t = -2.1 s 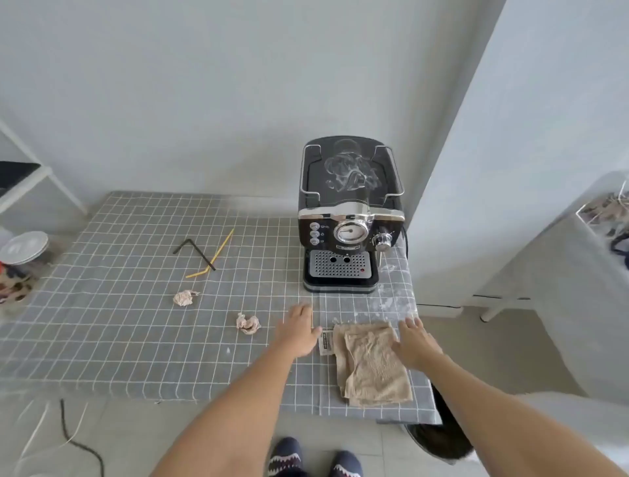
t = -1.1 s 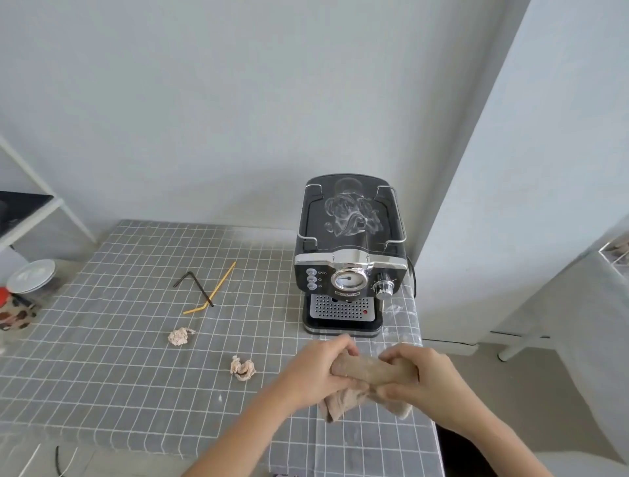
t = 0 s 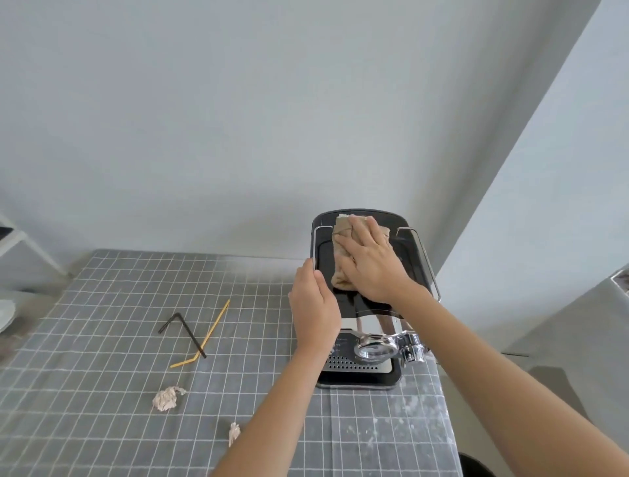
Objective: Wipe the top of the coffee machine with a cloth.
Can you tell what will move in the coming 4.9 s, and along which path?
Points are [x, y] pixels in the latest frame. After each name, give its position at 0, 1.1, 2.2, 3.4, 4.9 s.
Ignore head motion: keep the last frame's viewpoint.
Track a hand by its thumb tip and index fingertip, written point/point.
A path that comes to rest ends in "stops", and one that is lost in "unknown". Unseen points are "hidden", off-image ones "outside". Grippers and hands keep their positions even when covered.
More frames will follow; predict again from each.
beige cloth: [352, 251] [356, 241] [358, 255] [357, 239] [387, 267]
right hand: [340, 252]/[335, 238] [355, 231]/[352, 213] [347, 257]/[338, 236] [351, 231]/[346, 215] [366, 256]/[408, 249]

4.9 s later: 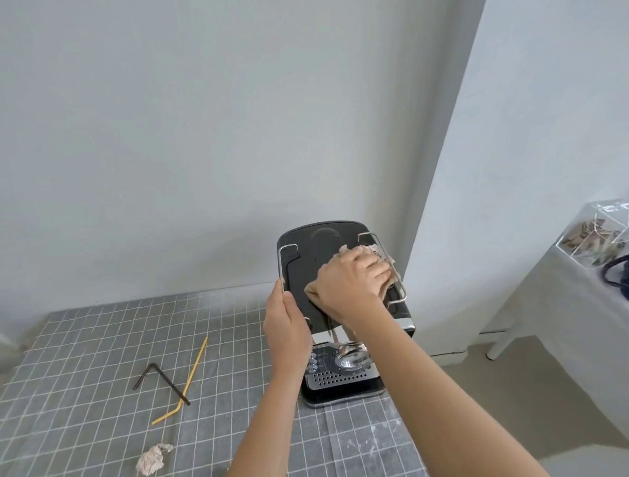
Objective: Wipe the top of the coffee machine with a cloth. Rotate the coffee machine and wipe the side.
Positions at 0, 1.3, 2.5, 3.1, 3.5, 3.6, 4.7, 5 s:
beige cloth: [352, 275] [318, 270] outside outside outside outside outside [404, 472]
black coffee machine: [340, 313] [340, 313] [340, 313] [340, 311] [319, 318] [318, 322] [334, 336] [334, 336]
left hand: [284, 292]/[280, 275] [283, 294]/[278, 277] [284, 291]/[286, 278] [283, 275]/[285, 274] [269, 261]/[277, 259] [277, 247]/[284, 252] [353, 277]/[348, 260] [401, 318]/[395, 293]
right hand: [330, 268]/[369, 254] [312, 270]/[298, 263] [402, 410]/[393, 397] [391, 259]/[391, 274] [366, 294]/[368, 306] [356, 304]/[358, 319] [387, 462]/[383, 453] outside

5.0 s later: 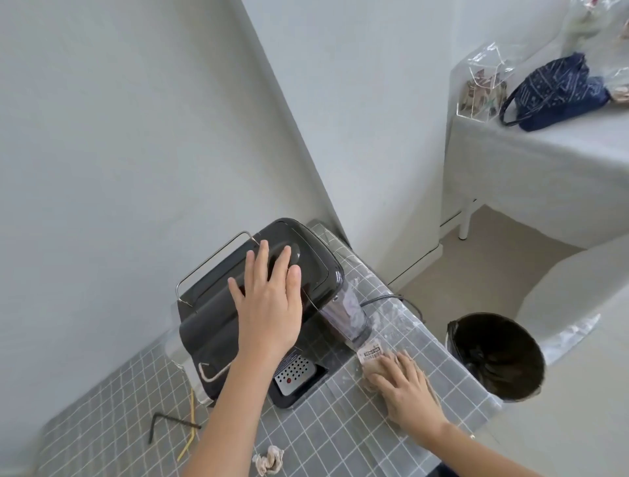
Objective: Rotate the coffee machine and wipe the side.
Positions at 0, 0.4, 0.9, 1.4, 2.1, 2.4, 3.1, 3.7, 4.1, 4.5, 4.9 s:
beige cloth: [391, 379] [395, 332] [350, 315] [350, 317] [344, 314] [361, 307] [407, 349] [348, 304] [341, 292] [343, 304] [354, 311]
left hand: [292, 267]/[289, 245] [317, 277]/[303, 246] [319, 277]/[309, 248] stops
right hand: [391, 425]/[377, 393] [406, 311]/[395, 291] [363, 295]/[358, 275] [360, 297]/[367, 279] [359, 303]/[367, 279] [370, 299]/[359, 288] [402, 385]/[382, 348] [367, 284]/[355, 268] [364, 268]/[350, 248] [357, 286]/[358, 263] [373, 292]/[368, 279]

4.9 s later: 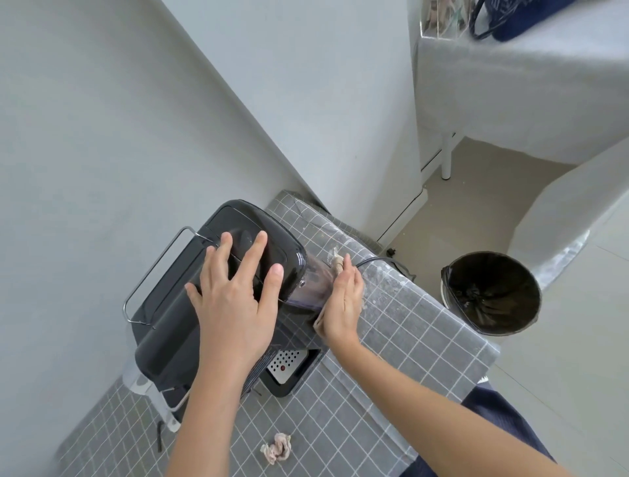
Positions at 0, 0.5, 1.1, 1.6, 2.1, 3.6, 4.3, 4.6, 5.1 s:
beige cloth: [331, 292] [338, 285] [331, 326] [312, 299] [310, 298] [331, 303] [258, 235] [284, 237] [293, 243]
left hand: [276, 267]/[262, 232] [275, 266]/[264, 231] [276, 264]/[263, 231] [273, 264]/[261, 232] [273, 265]/[262, 230] [265, 264]/[258, 232] [183, 306]/[176, 279] stops
right hand: [349, 266]/[345, 251] [351, 256]/[327, 252] [341, 304]/[352, 283] [340, 265]/[324, 244] [334, 273]/[327, 246] [336, 274]/[334, 256] [240, 256]/[240, 256] [230, 247]/[226, 246] [232, 231]/[229, 226]

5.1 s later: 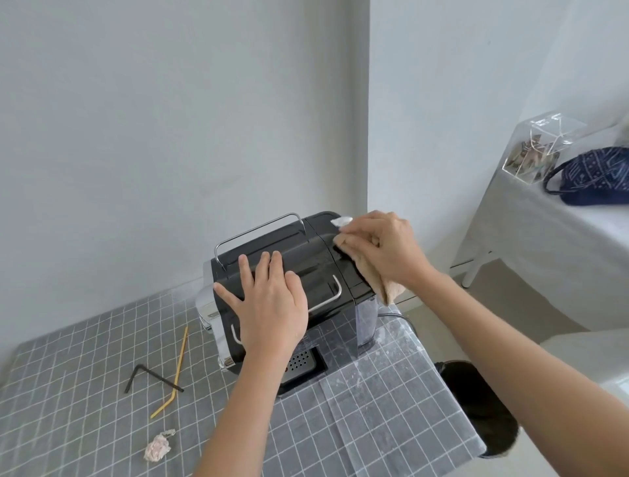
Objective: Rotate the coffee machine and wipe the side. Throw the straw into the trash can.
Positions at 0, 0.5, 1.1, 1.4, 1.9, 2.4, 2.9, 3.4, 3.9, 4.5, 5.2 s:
beige cloth: [375, 268] [397, 329] [382, 408] stops
black coffee machine: [293, 299] [293, 299] [299, 297] [302, 296] [292, 270] [302, 281] [305, 278] [332, 268] stops
black bendy straw: [154, 375] [154, 375] [154, 375] [154, 375] [154, 375] [154, 375] [154, 375] [154, 375] [154, 375] [138, 382] [118, 416]
yellow bendy straw: [178, 372] [178, 372] [178, 372] [178, 372] [178, 372] [178, 372] [178, 372] [178, 372] [178, 372] [178, 372] [188, 388]
crumpled tissue ball: [246, 441] [246, 441] [246, 441] [246, 441] [246, 441] [246, 441] [246, 441] [246, 441] [236, 440] [183, 381] hidden
left hand: [284, 270]/[276, 249] [284, 269]/[276, 248] [243, 221]/[242, 234] [263, 218]/[264, 232] [217, 241]/[220, 250] [222, 269]/[228, 276] [219, 273]/[226, 275] [136, 446]/[141, 432] [153, 452]/[159, 448] [151, 386]/[151, 395] [127, 414]/[131, 429]
right hand: [345, 235]/[341, 231] [394, 314]/[382, 311] [316, 329]/[302, 338] [306, 299]/[293, 315] [326, 212]/[327, 225] [322, 212]/[322, 222] [316, 205]/[335, 216] [131, 417]/[137, 415] [244, 458]/[230, 448] [181, 366]/[185, 378] [191, 388]/[185, 397]

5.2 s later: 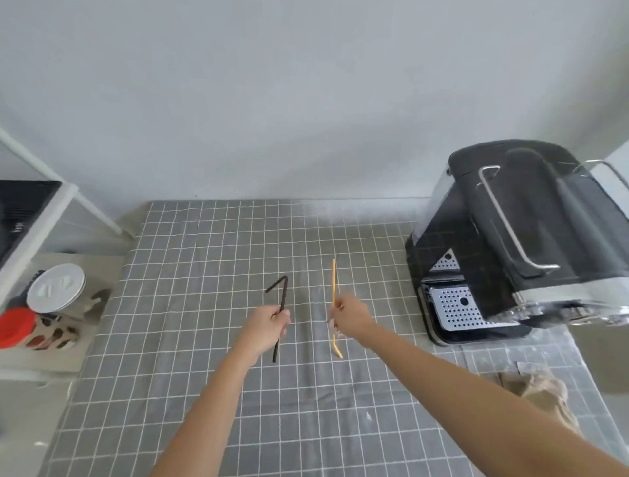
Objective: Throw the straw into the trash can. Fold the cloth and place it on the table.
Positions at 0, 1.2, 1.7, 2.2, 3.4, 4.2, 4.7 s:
beige cloth: [543, 396] [543, 396] [543, 396] [549, 420] [592, 416] [565, 422] [552, 429]
black bendy straw: [281, 310] hidden outside hidden hidden hidden hidden
yellow bendy straw: [334, 307] outside hidden hidden hidden hidden hidden
left hand: [285, 310]/[289, 326] outside outside [544, 407]/[528, 379] outside [552, 468]/[561, 454] [548, 472]/[529, 398]
right hand: [337, 309]/[333, 314] outside outside [618, 425]/[606, 419] [626, 436]/outside outside/[602, 422] [601, 449]/[573, 392]

